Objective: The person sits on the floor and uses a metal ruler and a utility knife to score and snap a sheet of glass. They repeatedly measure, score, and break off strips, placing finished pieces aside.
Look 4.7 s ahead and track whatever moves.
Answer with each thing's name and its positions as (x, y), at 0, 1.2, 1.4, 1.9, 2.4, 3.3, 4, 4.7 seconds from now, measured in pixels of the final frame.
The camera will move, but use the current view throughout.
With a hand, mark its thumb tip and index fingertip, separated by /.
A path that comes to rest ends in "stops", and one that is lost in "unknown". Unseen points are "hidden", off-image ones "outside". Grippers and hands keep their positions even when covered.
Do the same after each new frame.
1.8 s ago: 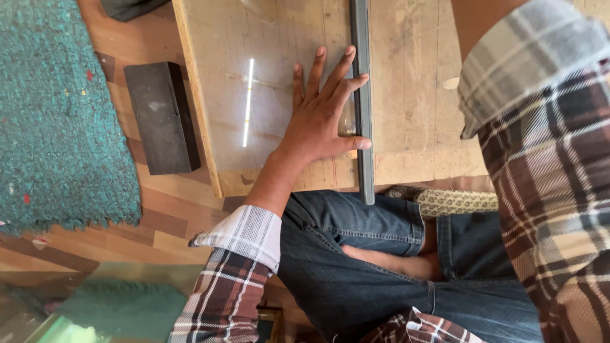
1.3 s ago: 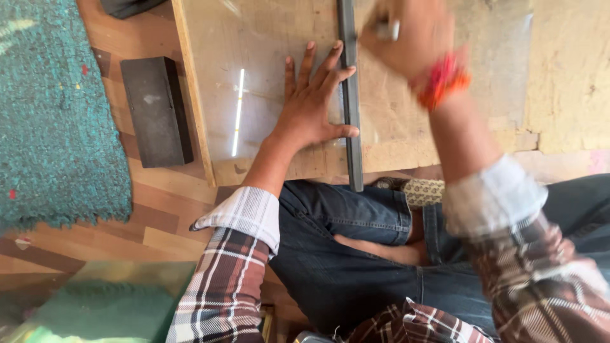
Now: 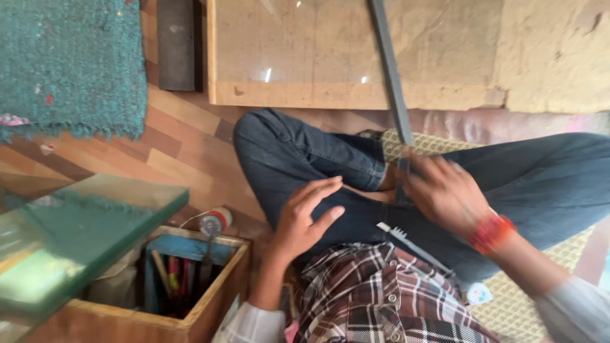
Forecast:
long dark metal ruler: (391, 76) (428, 100) (428, 100) (428, 100) (428, 100) (428, 100) (363, 63) (430, 71)
large clear glass sheet: (357, 43) (343, 81) (355, 83) (353, 89) (360, 82) (448, 78) (347, 59) (347, 59)
cut clear glass pane: hidden hidden hidden hidden hidden (304, 71) (314, 59) (332, 63)
left hand: (340, 196)/(337, 173) (341, 121)/(329, 88) (337, 127)/(327, 94) (339, 122)/(332, 96) (344, 124)/(339, 92) (356, 144)/(354, 110) (316, 139)/(309, 127) (321, 107)/(317, 108)
right hand: (414, 194)/(404, 173) (378, 122)/(371, 119) (383, 101)/(372, 105) (378, 114)/(375, 115) (379, 115)/(372, 116) (367, 87)/(361, 83) (337, 159)/(336, 134) (429, 157)/(427, 129)

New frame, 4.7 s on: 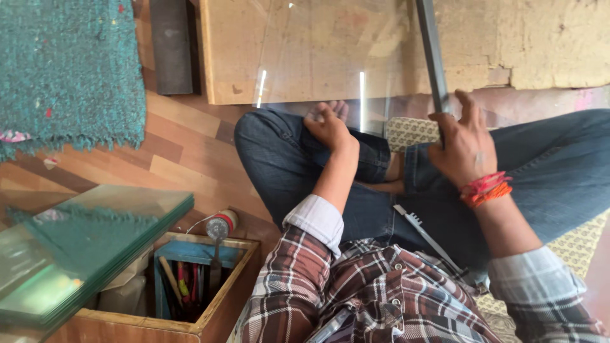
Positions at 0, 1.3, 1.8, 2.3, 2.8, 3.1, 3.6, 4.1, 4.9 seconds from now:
long dark metal ruler: (432, 52) (479, 39) (461, 25) (445, 92) (445, 87) (443, 91) (442, 72) (433, 4) outside
large clear glass sheet: (429, 57) (429, 57) (429, 57) (429, 57) (429, 57) (429, 57) (429, 57) (429, 57) (322, 2)
cut clear glass pane: (329, 57) (261, 36) (57, 138) (43, 215) (40, 229) (41, 233) (85, 230) stops
left hand: (321, 102)/(317, 103) (238, 66)/(249, 66) outside outside outside outside (169, 213)/(143, 202) (184, 162)/(160, 156) (344, 13)/outside
right hand: (435, 145)/(431, 115) (461, 109)/(481, 71) (444, 117)/(462, 75) (440, 119)/(448, 103) (439, 119)/(454, 84) (438, 120)/(452, 86) (437, 118)/(451, 81) (426, 127)/(439, 82) (348, 127)/(354, 84)

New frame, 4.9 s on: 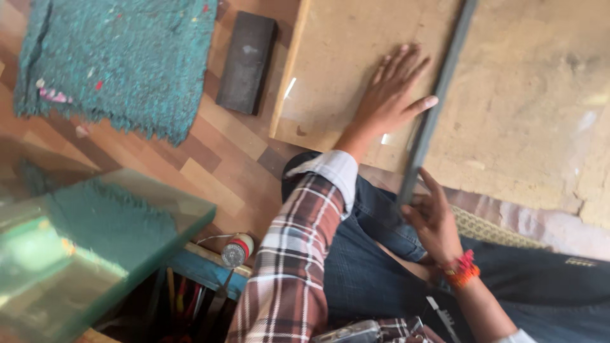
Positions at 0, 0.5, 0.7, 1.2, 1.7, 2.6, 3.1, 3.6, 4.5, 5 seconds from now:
long dark metal ruler: (440, 95) (418, 119) (415, 125) (418, 120) (417, 122) (427, 99) (425, 98) (424, 102) (437, 128) hidden
silver glass cutter: (445, 319) (432, 318) (427, 317) (448, 267) (443, 192) hidden hidden (489, 35) (421, 212) hidden
large clear glass sheet: (410, 76) (380, 92) (380, 92) (380, 92) (380, 92) (380, 92) (380, 92) (380, 92) (380, 92) (380, 118)
left hand: (436, 103)/(432, 55) (412, 151)/(437, 83) (403, 157)/(435, 81) (402, 159)/(433, 78) (404, 158)/(433, 78) (410, 156)/(437, 76) (409, 155)/(436, 75) (411, 153)/(435, 76) (417, 133)/(424, 96) (435, 176)/(443, 153)
right hand: (403, 209)/(421, 170) (427, 331)/(426, 302) outside/(430, 310) (455, 263)/(447, 241) (450, 183)/(451, 174) unknown

